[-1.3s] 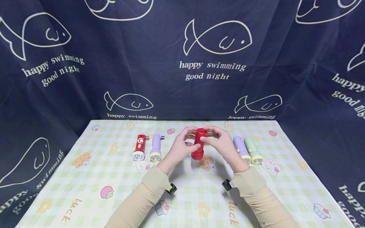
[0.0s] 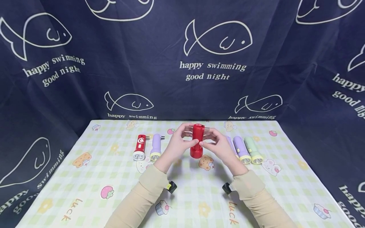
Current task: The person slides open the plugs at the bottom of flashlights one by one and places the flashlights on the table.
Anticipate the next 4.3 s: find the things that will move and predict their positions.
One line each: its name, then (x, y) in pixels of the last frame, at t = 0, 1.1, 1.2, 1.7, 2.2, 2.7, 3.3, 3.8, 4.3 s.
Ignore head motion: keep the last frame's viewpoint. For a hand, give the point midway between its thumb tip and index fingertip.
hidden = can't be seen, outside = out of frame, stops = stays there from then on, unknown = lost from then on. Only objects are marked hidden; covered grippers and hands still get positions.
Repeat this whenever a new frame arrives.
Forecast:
plain red flashlight: (197, 141) (195, 139) (195, 139) (193, 137) (190, 134) (187, 134) (181, 133) (178, 134) (175, 136)
left hand: (200, 133) (197, 131) (197, 131) (193, 132) (190, 140) (187, 142) (182, 139) (179, 140) (177, 141)
right hand: (205, 137) (201, 141) (201, 141) (199, 139) (196, 136) (192, 136) (189, 137) (186, 139) (183, 142)

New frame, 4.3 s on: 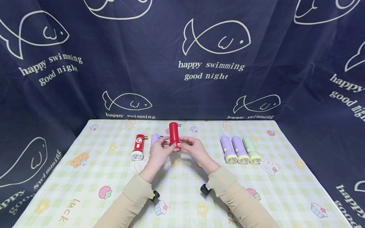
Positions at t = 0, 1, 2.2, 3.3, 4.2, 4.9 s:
plain red flashlight: (174, 136) (171, 144) (171, 143) (168, 148) stops
left hand: (175, 141) (174, 149) (175, 153) (186, 142) (209, 137) (219, 139)
right hand: (182, 142) (178, 150) (178, 152) (194, 148) (217, 136) (227, 138)

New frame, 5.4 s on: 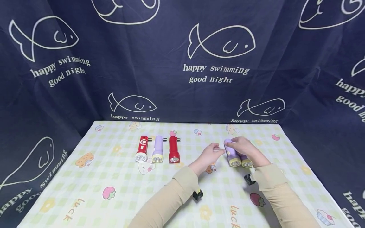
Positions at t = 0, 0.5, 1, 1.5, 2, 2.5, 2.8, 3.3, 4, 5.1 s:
purple flashlight with yellow rim: (232, 153) (231, 152) (231, 152) (231, 152) (229, 148) (226, 145) (225, 143) (222, 141) (219, 138) (217, 140)
left hand: (226, 147) (229, 151) (234, 154) (233, 154) (230, 150) (229, 147) (228, 145) (226, 144) (222, 142) (218, 144)
right hand: (234, 142) (233, 143) (234, 144) (235, 144) (234, 141) (232, 138) (230, 136) (228, 135) (225, 133) (223, 134)

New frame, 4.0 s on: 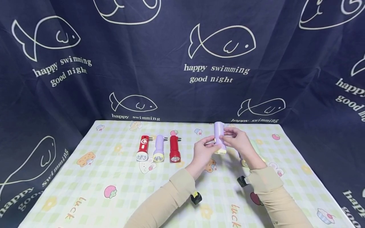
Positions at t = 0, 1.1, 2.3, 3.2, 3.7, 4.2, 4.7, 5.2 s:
purple flashlight with yellow rim: (220, 137) (218, 140) (210, 145) (207, 146) (202, 150) stops
left hand: (223, 141) (219, 143) (213, 133) (210, 136) (206, 142) stops
right hand: (226, 133) (224, 133) (217, 139) (215, 138) (212, 139) (208, 143) stops

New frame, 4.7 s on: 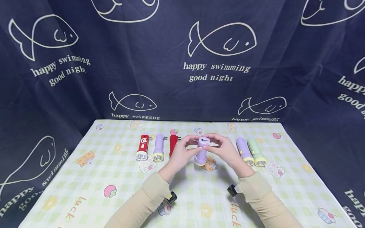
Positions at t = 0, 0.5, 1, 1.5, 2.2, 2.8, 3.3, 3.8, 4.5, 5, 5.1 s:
left hand: (204, 144) (205, 142) (204, 140) (205, 137) (205, 139) (205, 140) (205, 140) (205, 141) (205, 141) (206, 137) (206, 136)

